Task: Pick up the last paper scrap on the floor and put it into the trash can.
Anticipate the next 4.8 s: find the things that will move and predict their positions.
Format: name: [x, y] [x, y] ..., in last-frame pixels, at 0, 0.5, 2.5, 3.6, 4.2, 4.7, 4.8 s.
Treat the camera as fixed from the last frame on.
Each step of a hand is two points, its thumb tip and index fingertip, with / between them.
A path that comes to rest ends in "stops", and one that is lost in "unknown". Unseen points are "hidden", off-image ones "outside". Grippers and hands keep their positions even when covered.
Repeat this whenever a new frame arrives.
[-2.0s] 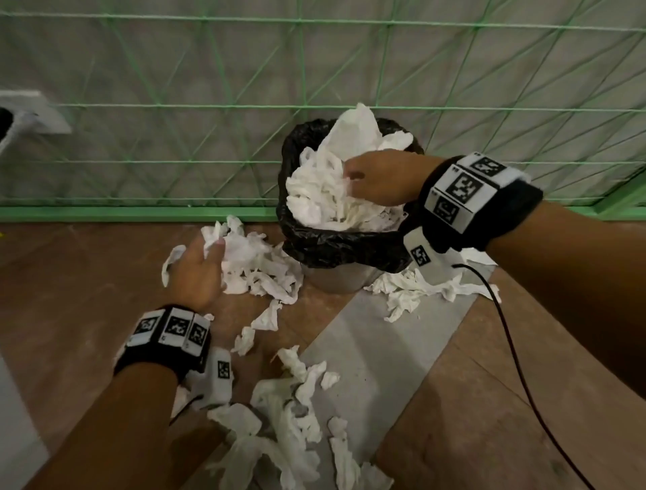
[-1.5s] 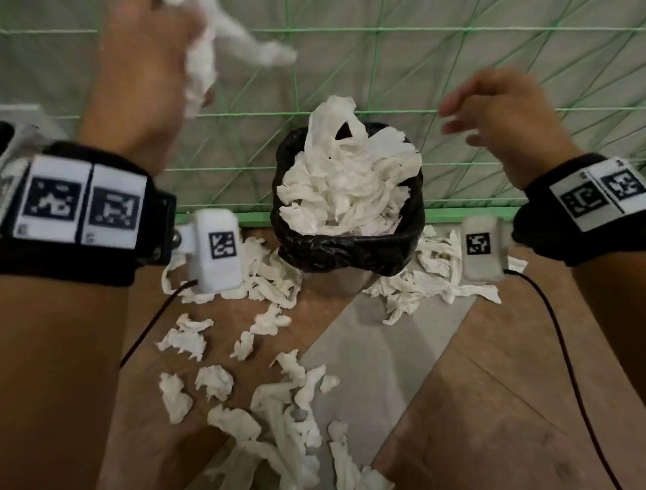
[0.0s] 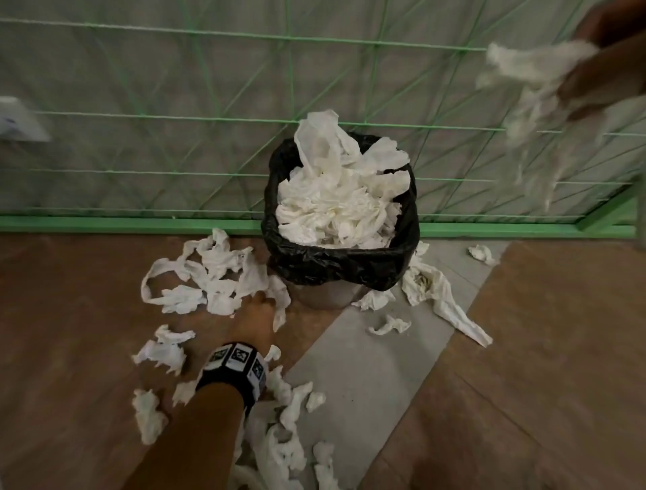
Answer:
bunch of white paper scraps: [394, 237] [348, 129] hidden hidden hidden hidden hidden
crumpled white paper clump: [252, 283] [236, 299] [286, 195] hidden hidden hidden hidden
long white paper strip: [449, 306] [449, 306] hidden [382, 170] stops
small crumpled paper scrap: [481, 254] [481, 254] [481, 254] hidden [421, 249] [451, 171] [452, 90]
left hand: [269, 320]/[272, 306] [226, 294]/[217, 282] unknown

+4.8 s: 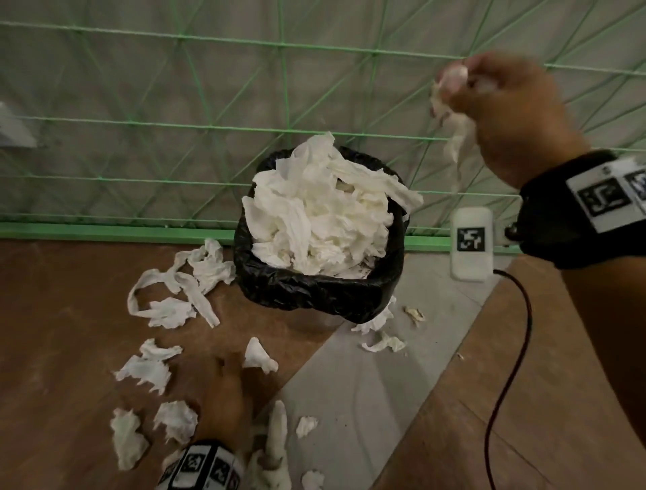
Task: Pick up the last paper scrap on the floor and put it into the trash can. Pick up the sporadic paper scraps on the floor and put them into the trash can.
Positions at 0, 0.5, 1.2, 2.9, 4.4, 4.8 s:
large white tissue bunch: [215, 464] [215, 464] [215, 464] [215, 464] [254, 466] [214, 324]
twisted white paper strips: [276, 436] [276, 436] [276, 436] [276, 436] outside [295, 452]
left hand: [258, 364]/[236, 358] [175, 185]/[179, 172] [330, 223]/[336, 170] [367, 183]/[339, 159] [255, 489]/[268, 452] [184, 267]/[191, 274]
right hand: [443, 87]/[441, 87] [377, 103]/[370, 112] [374, 335]/[372, 326] [368, 292]/[364, 280] outside [313, 437]/[291, 436]

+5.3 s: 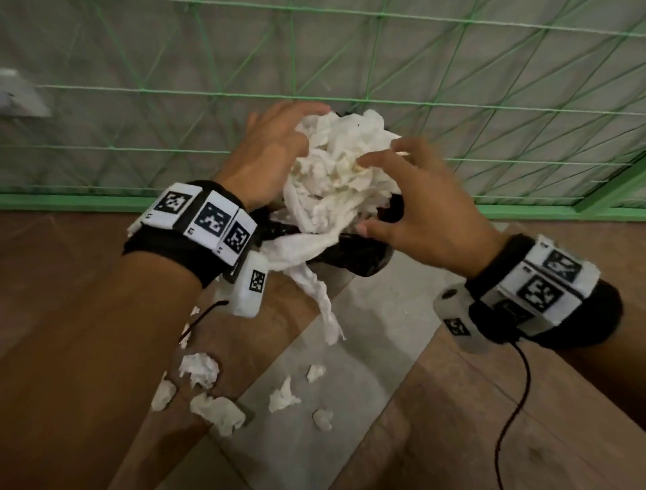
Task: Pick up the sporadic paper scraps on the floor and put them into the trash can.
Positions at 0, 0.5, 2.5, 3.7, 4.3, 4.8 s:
curled white paper strip: [315, 283] [323, 312] hidden hidden hidden hidden
crumpled white paper ball: [199, 369] hidden [163, 248] hidden hidden hidden
crumpled white paper scrap: [218, 412] [218, 412] [359, 71] hidden hidden hidden
oblong white paper wad: [164, 393] [164, 393] [164, 393] [164, 393] [272, 290] [404, 166]
left hand: [302, 153]/[332, 116] [269, 204]/[249, 173] [182, 233]/[176, 242] [272, 136]/[281, 138] unknown
right hand: [358, 228]/[362, 165] [305, 401]/[299, 333] [382, 76]/[386, 58] [378, 247]/[354, 262] unknown

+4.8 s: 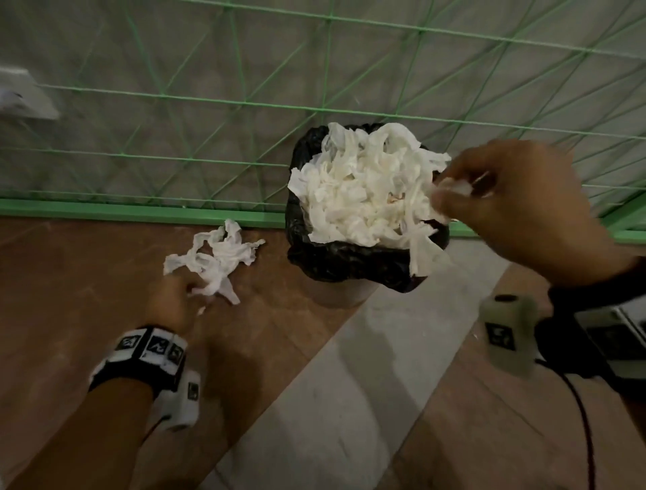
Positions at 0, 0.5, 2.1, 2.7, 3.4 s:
looped white paper strip: [215, 261] [361, 46] [324, 168] [383, 145] [397, 144]
left hand: [205, 302]/[203, 292] [378, 43]/[367, 15] [289, 235]/[295, 218] [375, 136]/[367, 142] [362, 130]/[368, 100]
right hand: [428, 196]/[430, 190] [398, 195]/[402, 192] [338, 415]/[345, 423] [365, 397]/[365, 415] [401, 348]/[402, 353]

